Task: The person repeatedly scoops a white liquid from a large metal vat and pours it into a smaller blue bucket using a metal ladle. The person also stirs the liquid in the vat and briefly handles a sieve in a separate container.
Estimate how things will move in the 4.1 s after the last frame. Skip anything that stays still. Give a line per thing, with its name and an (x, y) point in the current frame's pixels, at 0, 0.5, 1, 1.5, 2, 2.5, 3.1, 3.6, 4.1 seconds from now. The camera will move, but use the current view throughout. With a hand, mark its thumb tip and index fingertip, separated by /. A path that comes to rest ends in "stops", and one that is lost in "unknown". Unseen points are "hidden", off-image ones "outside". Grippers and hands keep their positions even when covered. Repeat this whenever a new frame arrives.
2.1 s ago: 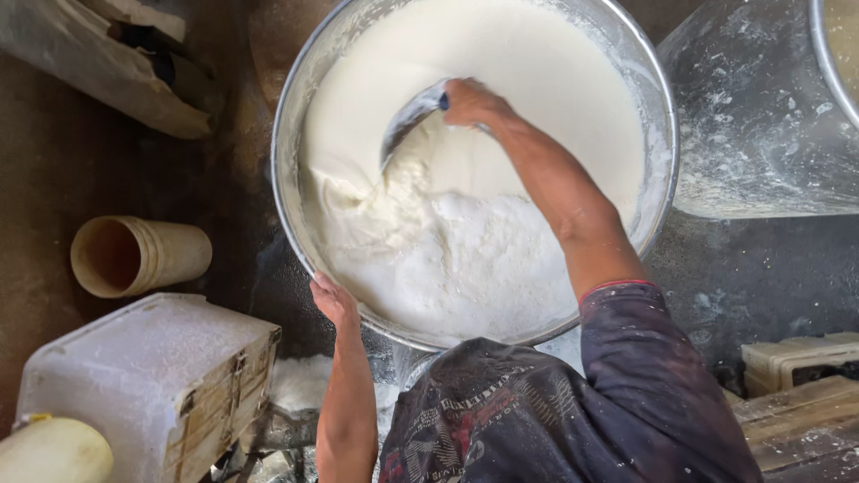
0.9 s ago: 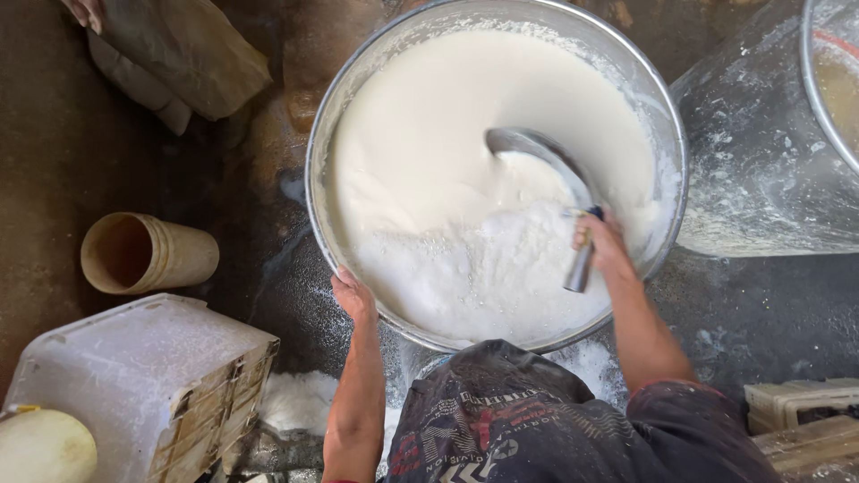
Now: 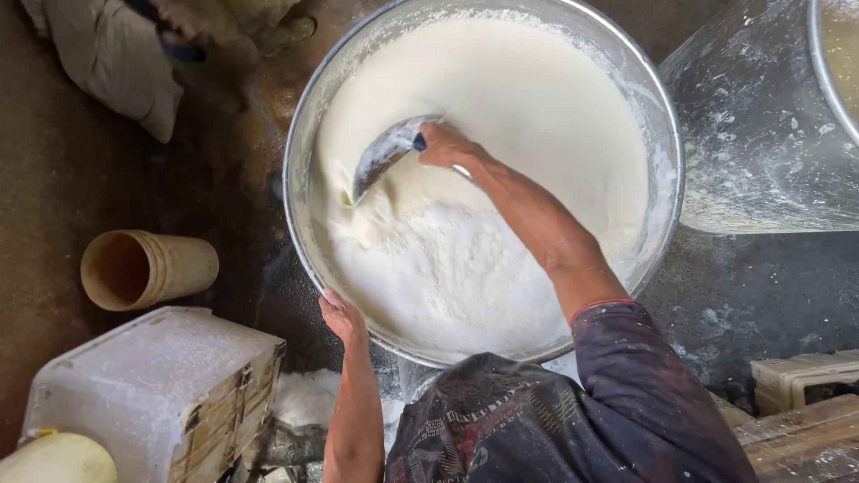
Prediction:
large metal ladle: (393, 146) (506, 141) (585, 181) (509, 145) (393, 104) (436, 150) (574, 178) (541, 174) (421, 108)
right hand: (423, 155)/(422, 140) (536, 160)/(543, 144) (618, 234)/(632, 209) (526, 206)/(529, 203) (424, 141)/(427, 129) (469, 161)/(462, 131) (602, 217)/(614, 181) (563, 238)/(565, 235) (455, 160)/(458, 159)

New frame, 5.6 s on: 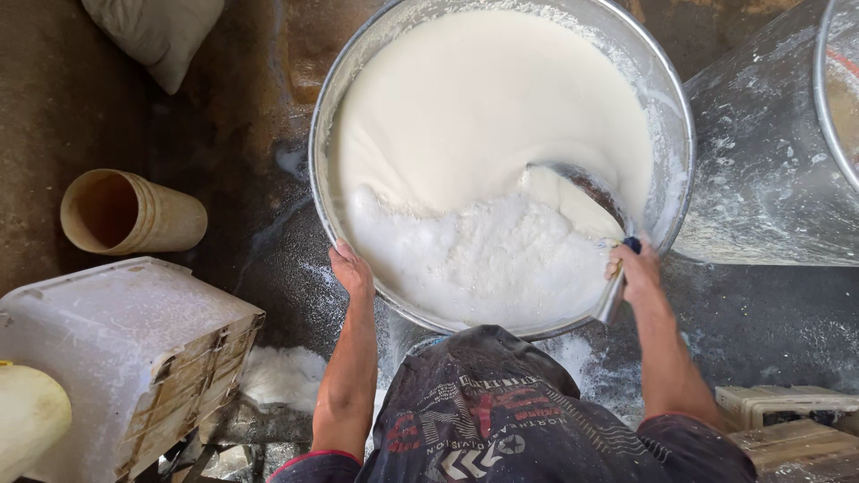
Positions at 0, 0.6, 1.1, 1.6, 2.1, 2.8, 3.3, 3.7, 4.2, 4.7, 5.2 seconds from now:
large metal ladle: (591, 197) (506, 120) (412, 103) (452, 169) (499, 214) (578, 315) outside outside outside outside outside
left hand: (338, 240)/(346, 245) (342, 242)/(348, 249) (341, 247)/(344, 255) (337, 241)/(344, 249) (344, 226)/(348, 235) (391, 213)/(373, 199) (607, 453)/(612, 432) outside outside outside outside
right hand: (609, 254)/(634, 227) (519, 179)/(521, 179) (439, 134)/(448, 123) (466, 189)/(476, 164) (504, 235)/(516, 222) (604, 401)/(639, 365) outside outside outside outside outside

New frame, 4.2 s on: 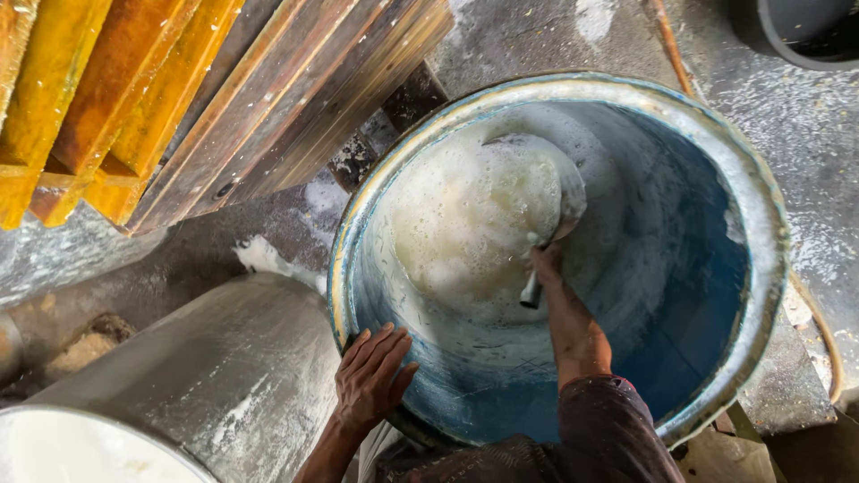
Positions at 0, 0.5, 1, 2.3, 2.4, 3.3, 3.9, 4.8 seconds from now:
large metal ladle: (530, 199) (459, 222) (537, 284) outside outside (200, 457) (252, 376) (565, 255)
left hand: (415, 361)/(407, 338) (408, 349)/(403, 328) (360, 393)/(356, 369) outside outside outside (314, 472)/(332, 456) (417, 461)/(407, 431)
right hand: (531, 239)/(533, 242) (476, 277)/(479, 281) (594, 359)/(607, 380) (263, 476)/(261, 479) (260, 466)/(255, 471) (237, 441)/(237, 438) (280, 397)/(283, 397) (579, 292)/(592, 294)

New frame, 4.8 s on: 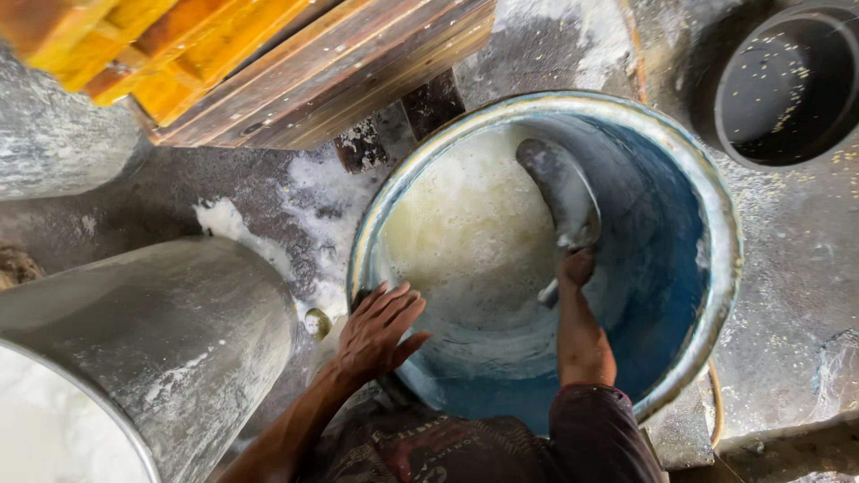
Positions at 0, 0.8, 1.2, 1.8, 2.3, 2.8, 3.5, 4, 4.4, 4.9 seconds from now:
large metal ladle: (564, 201) (546, 252) (500, 284) (210, 333) (58, 460) (51, 479) (8, 393) outside outside outside
left hand: (424, 335)/(417, 302) (499, 347)/(492, 311) (290, 410)/(305, 396) outside outside outside outside outside outside outside
right hand: (573, 237)/(584, 242) (566, 322)/(573, 331) (554, 355)/(563, 368) (296, 349)/(304, 356) (125, 434)/(122, 431) (106, 449)/(104, 451) (67, 369)/(69, 361) outside/(1, 399) (77, 468)/(72, 466) outside

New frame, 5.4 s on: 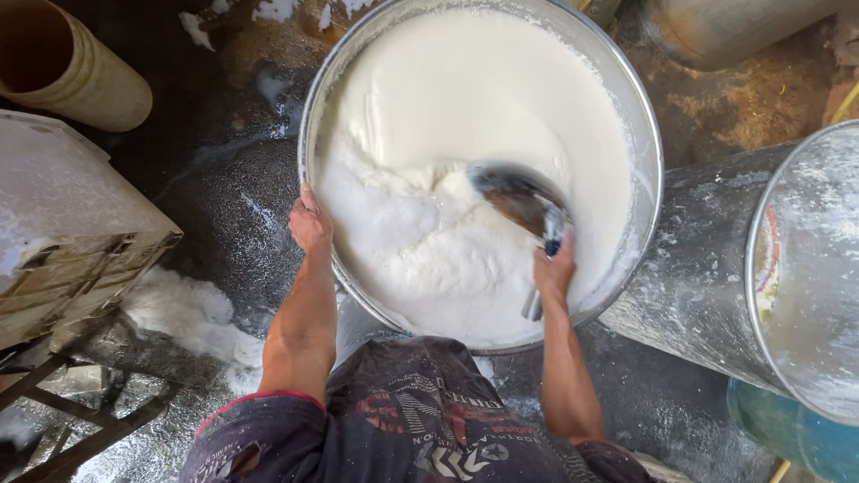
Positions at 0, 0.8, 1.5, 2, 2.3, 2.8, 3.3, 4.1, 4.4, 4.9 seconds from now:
large metal ladle: (526, 205) (525, 194) (405, 130) (497, 204) (549, 252) (546, 239) (483, 133) (430, 187) (488, 230) (555, 277)
right hand: (541, 253)/(573, 225) (512, 250)/(514, 256) (433, 171)/(454, 139) (515, 243)/(542, 211) (556, 308)/(594, 285) (531, 303)/(534, 306) (487, 195)/(488, 198) (453, 225)/(472, 185) (504, 276)/(531, 241) (544, 338)/(553, 334)

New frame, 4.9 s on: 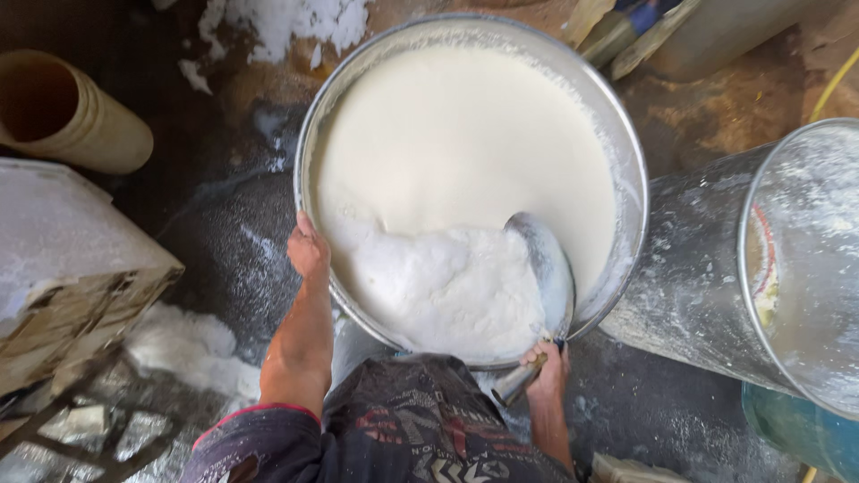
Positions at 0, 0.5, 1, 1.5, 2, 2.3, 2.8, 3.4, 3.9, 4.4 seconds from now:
large metal ladle: (546, 282) (515, 212) (445, 116) (416, 171) (508, 233) (554, 264) (500, 197) (388, 112) (436, 185) (532, 234)
left hand: (300, 211)/(309, 226) (304, 215)/(313, 228) (304, 217)/(307, 235) (296, 205)/(299, 227) (286, 199)/(293, 214) (284, 197)/(293, 211) (286, 199)/(295, 213) (287, 197)/(292, 213) (284, 198)/(292, 216) (288, 196)/(297, 209)
right hand: (541, 342)/(549, 338) (498, 268)/(499, 276) (455, 170)/(460, 167) (446, 207)/(458, 167) (528, 280)/(551, 243) (552, 322)/(586, 294) (504, 261)/(503, 261) (422, 158)/(436, 122) (470, 218)/(470, 172) (552, 280)/(572, 239)

